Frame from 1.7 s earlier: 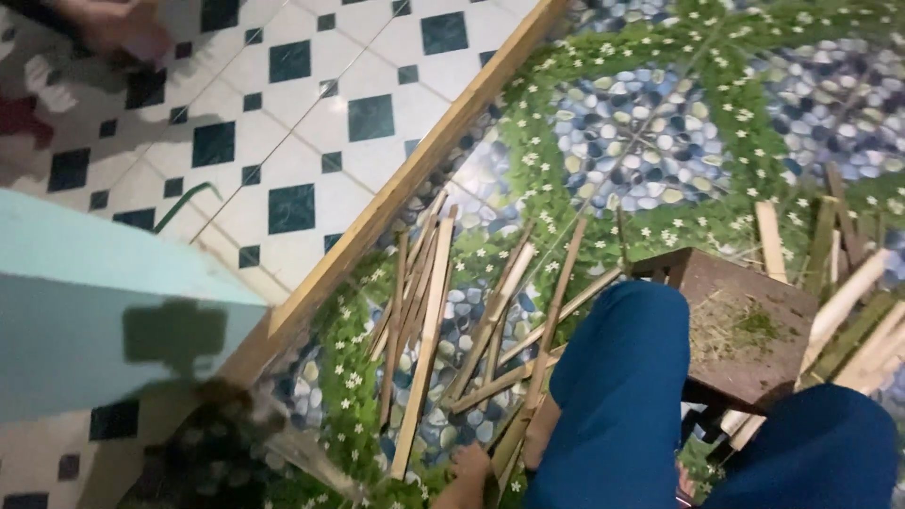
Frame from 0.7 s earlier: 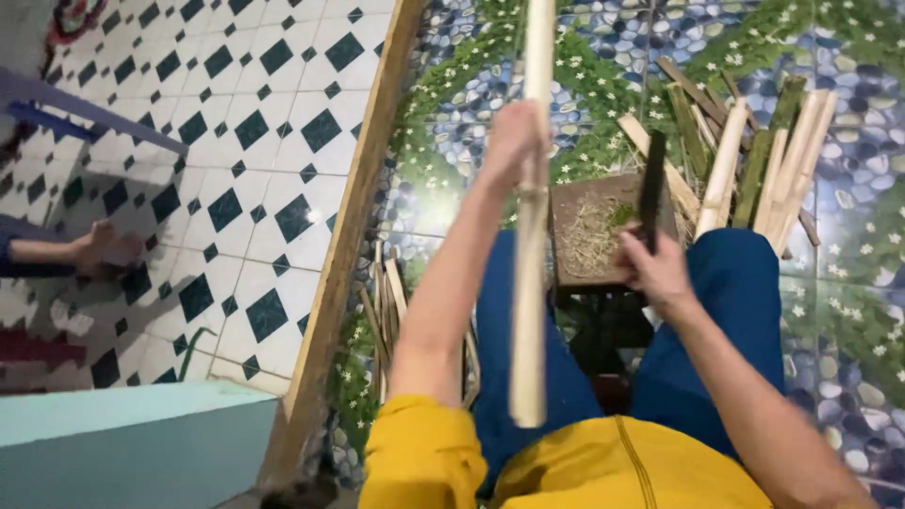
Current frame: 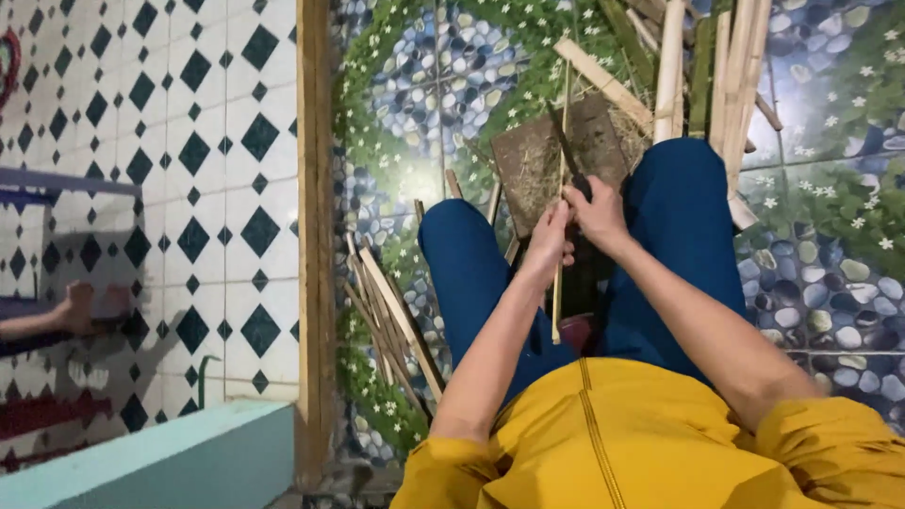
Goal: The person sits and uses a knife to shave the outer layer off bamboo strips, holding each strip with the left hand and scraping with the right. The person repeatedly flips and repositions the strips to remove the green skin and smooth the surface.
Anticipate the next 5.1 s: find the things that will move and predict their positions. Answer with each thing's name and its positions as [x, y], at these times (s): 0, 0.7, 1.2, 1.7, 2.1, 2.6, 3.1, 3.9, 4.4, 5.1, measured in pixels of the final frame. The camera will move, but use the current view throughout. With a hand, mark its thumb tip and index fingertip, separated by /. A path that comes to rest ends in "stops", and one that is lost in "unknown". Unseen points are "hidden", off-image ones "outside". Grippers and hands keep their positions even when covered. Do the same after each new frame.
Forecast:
bamboo strip with green skin: [561, 191] [541, 196] [544, 192] [539, 198] [543, 189] [539, 207] [541, 205] [537, 207] [542, 210] [532, 221]
dark-bladed knife: [571, 163] [572, 183] [551, 200] [570, 171] [557, 190] [578, 155] [566, 183] [566, 168] [577, 160] [567, 178]
left hand: [564, 203]/[570, 209] [541, 214]/[541, 211] [543, 221]/[539, 215] [539, 226]/[539, 219] [551, 225]/[537, 199] [534, 248]/[536, 223] [534, 248]/[538, 219] [530, 247]/[535, 219] [552, 249]/[533, 218] [535, 218]/[540, 217]
right hand: [564, 192]/[573, 195] [594, 206]/[597, 195] [582, 216]/[581, 210] [596, 195]/[594, 180] [591, 206]/[592, 198] [604, 181]/[606, 174] [601, 203]/[601, 196] [597, 188]/[598, 180] [599, 187]/[605, 181] [588, 194]/[597, 189]

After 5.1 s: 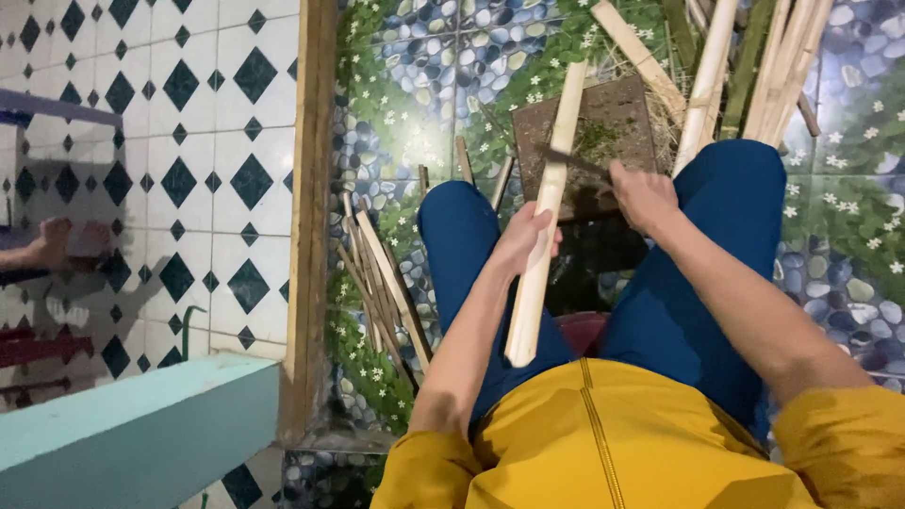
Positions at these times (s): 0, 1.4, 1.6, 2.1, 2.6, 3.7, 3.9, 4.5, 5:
bamboo strip with green skin: [547, 212] [550, 235] [549, 234] [548, 240] [540, 248] [520, 242] [526, 235] stops
dark-bladed knife: [590, 168] [610, 142] [588, 170] [589, 172] [575, 205] [586, 163] [565, 196] [556, 200] [585, 161]
left hand: [551, 210]/[555, 208] [552, 231]/[556, 231] [551, 230]/[556, 231] [552, 234]/[558, 236] [550, 242]/[553, 232] [521, 217]/[516, 229] [524, 235]/[517, 224] [519, 255]/[522, 218] [520, 260]/[521, 220]
right hand: [611, 189]/[621, 185] [626, 171]/[632, 160] [611, 199]/[619, 187] [613, 200]/[617, 187] [602, 230]/[604, 215] [621, 185]/[618, 170] [595, 217]/[587, 198] [592, 219]/[585, 205] [613, 191]/[611, 180]

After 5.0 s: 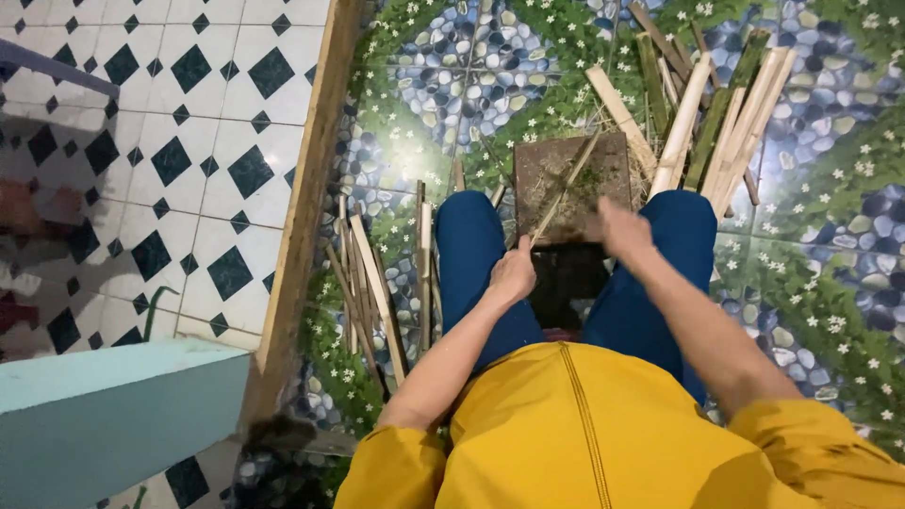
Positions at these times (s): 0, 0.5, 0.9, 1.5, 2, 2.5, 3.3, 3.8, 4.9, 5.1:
dark-bladed knife: [583, 195] [578, 193] [563, 205] [581, 190] [615, 158] [562, 236] [565, 219] [562, 223] [564, 221] [584, 192]
right hand: [604, 223]/[602, 214] [601, 214]/[603, 208] [589, 224]/[589, 216] [599, 217]/[597, 206] [632, 190]/[630, 182] [594, 256]/[588, 244] [589, 236]/[591, 232] [596, 242]/[593, 233] [591, 240]/[592, 230] [608, 218]/[608, 204]

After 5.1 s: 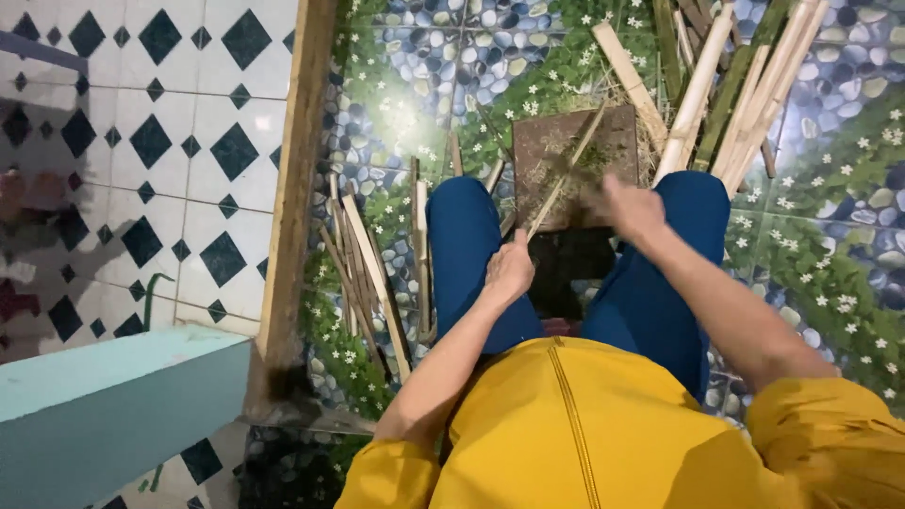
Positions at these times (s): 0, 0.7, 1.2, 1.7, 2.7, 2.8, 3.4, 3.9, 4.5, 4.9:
bamboo strip with green skin: [532, 230] [531, 232] [530, 235] [533, 242] [522, 245] [519, 236] [527, 262] [512, 256] [520, 263] [517, 273]
dark-bladed knife: [587, 178] [606, 148] [632, 139] [572, 209] [637, 129] [587, 184] [631, 142] [602, 162] [621, 125] [636, 113]
left hand: [524, 255]/[521, 232] [521, 253]/[517, 231] [520, 260]/[518, 228] [537, 248]/[539, 249] [520, 241]/[526, 247] [523, 226]/[528, 229] [523, 256]/[538, 262] [515, 247]/[524, 254] [522, 250]/[534, 254] [512, 270]/[526, 272]
right hand: [612, 207]/[612, 191] [619, 179]/[623, 177] [635, 178]/[642, 162] [603, 228]/[602, 223] [642, 166]/[647, 153] [596, 216]/[605, 200] [626, 166]/[637, 160] [607, 192]/[610, 175] [629, 157]/[637, 153] [644, 152]/[650, 140]

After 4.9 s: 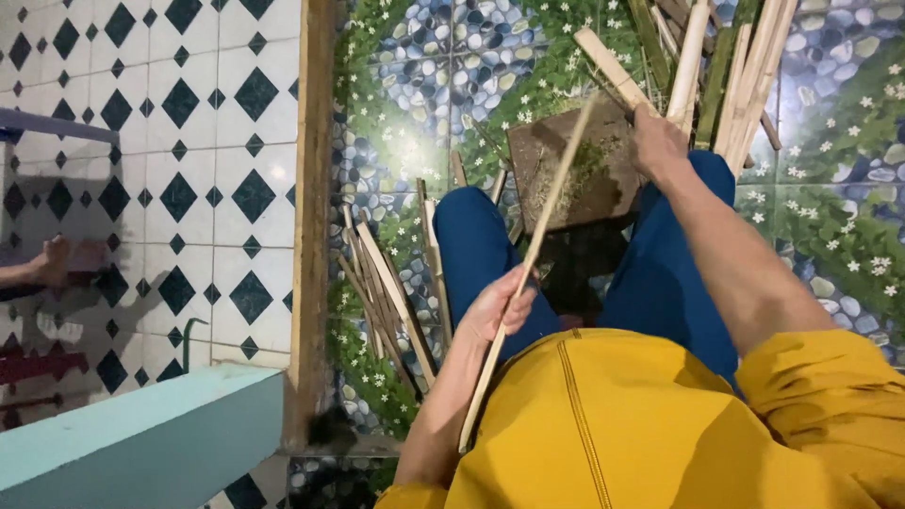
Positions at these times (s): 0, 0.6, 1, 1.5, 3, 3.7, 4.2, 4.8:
bamboo strip with green skin: [526, 271] [531, 236] [520, 239] [519, 244] [512, 272] [507, 267] [500, 280] [524, 261]
dark-bladed knife: [622, 103] [581, 184] [552, 223] [545, 211] [596, 135] [582, 146] [594, 131] [581, 190]
left hand: [521, 269]/[535, 269] [533, 221]/[534, 229] [535, 232]/[535, 252] [525, 247]/[541, 260] [519, 284]/[521, 302] [507, 265]/[532, 277] [503, 266]/[512, 296] [530, 246]/[540, 238]
right hand: [636, 139]/[640, 127] [598, 210]/[603, 197] [576, 245]/[576, 230] [574, 233]/[570, 210] [610, 161]/[610, 147] [608, 183]/[606, 166] [613, 163]/[614, 152] [590, 219]/[605, 215]

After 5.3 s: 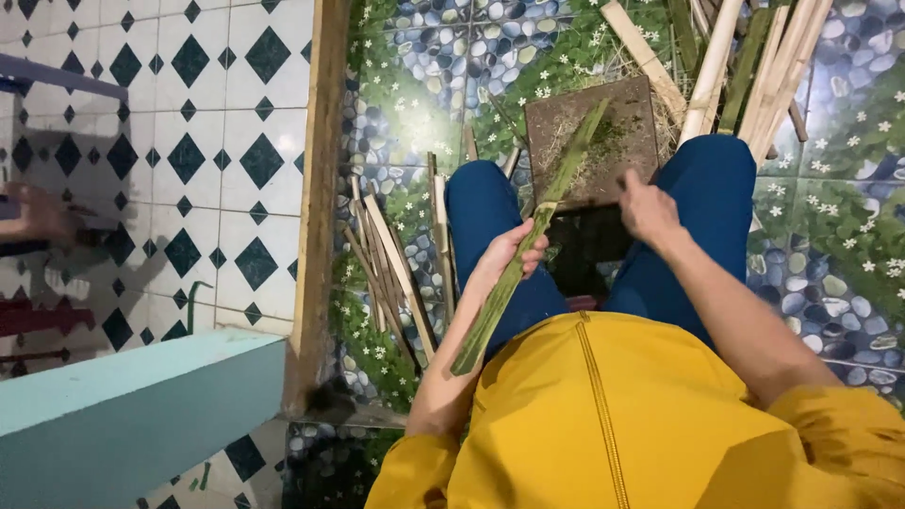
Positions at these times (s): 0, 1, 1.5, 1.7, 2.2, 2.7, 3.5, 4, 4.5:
bamboo strip with green skin: [532, 238] [519, 232] [516, 232] [513, 235] [516, 227] [511, 228] [511, 233] [519, 238] [524, 236]
dark-bladed knife: [608, 170] [587, 168] [609, 138] [618, 132] [579, 194] [562, 172] [623, 130] [575, 194] [578, 197]
left hand: [534, 215]/[539, 243] [515, 226]/[524, 226] [514, 223]/[521, 223] [512, 224]/[520, 224] [511, 214]/[518, 227] [508, 213]/[510, 224] [510, 215]/[514, 226] [530, 223]/[541, 222] [533, 225]/[548, 226]
right hand: [622, 200]/[628, 190] [601, 189]/[605, 178] [617, 175]/[621, 161] [630, 163]/[638, 135] [594, 217]/[602, 204] [595, 205]/[590, 189] [633, 162]/[637, 152] [600, 222]/[600, 210] [594, 225]/[599, 213]

